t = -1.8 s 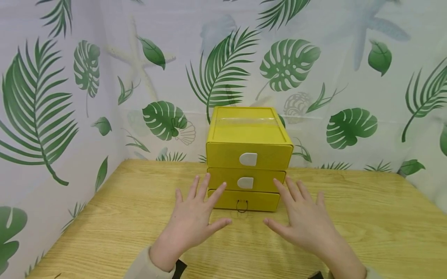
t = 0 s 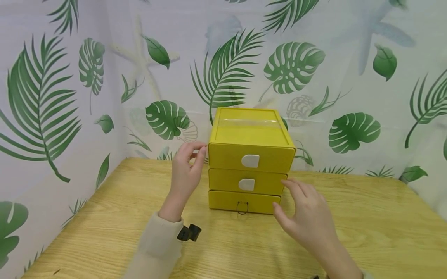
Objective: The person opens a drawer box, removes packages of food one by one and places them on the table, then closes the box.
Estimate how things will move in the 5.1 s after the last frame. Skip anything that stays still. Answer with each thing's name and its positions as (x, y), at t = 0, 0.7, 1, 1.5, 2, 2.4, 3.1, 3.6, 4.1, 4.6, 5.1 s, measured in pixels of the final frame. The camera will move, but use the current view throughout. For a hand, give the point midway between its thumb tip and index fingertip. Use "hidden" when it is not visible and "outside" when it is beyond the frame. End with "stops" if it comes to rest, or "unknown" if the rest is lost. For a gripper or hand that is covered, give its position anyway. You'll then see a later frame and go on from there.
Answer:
left hand: (215, 148) (219, 140) stops

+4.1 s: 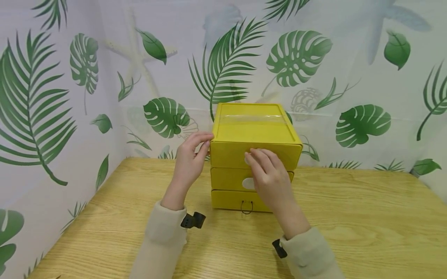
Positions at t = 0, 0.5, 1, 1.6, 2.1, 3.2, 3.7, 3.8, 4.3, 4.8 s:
yellow top drawer with white handle: (255, 154) (255, 154) (255, 155) (255, 157) (256, 160) (256, 164) (258, 167) (258, 168) (259, 173) (259, 177)
right hand: (254, 155) (254, 156) (255, 157) (256, 162) (256, 165) (257, 170) (258, 176) (258, 177) (259, 182) (260, 186)

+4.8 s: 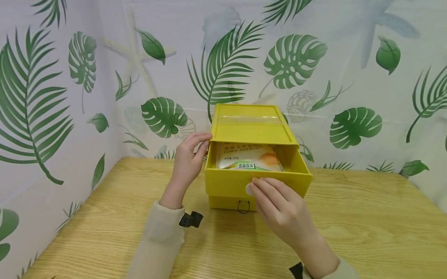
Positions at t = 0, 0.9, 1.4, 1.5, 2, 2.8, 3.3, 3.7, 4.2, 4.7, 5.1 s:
yellow top drawer with white handle: (257, 176) (258, 183) (259, 189) (259, 189) (259, 190) (260, 192) (259, 197) stops
right hand: (257, 185) (259, 194) (259, 202) (258, 203) (259, 203) (259, 206) (257, 210) (255, 211) (255, 212) (262, 197) (273, 175)

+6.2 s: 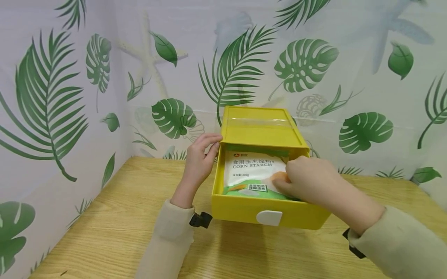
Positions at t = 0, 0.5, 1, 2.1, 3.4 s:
right hand: (290, 177) (282, 178) (275, 181) (272, 175) (272, 171)

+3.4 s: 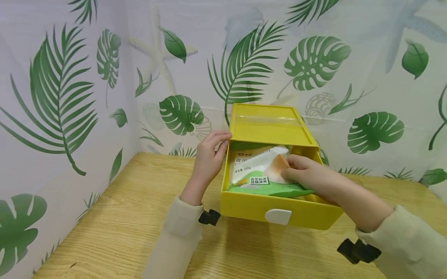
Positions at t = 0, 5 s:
green and white corn starch bag: (264, 170) (349, 227)

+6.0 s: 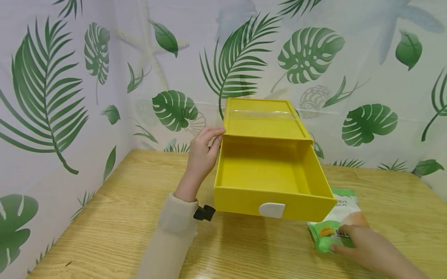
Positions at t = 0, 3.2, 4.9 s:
green and white corn starch bag: (341, 220) (327, 179) (333, 184)
right hand: (330, 232) (319, 182) (326, 175)

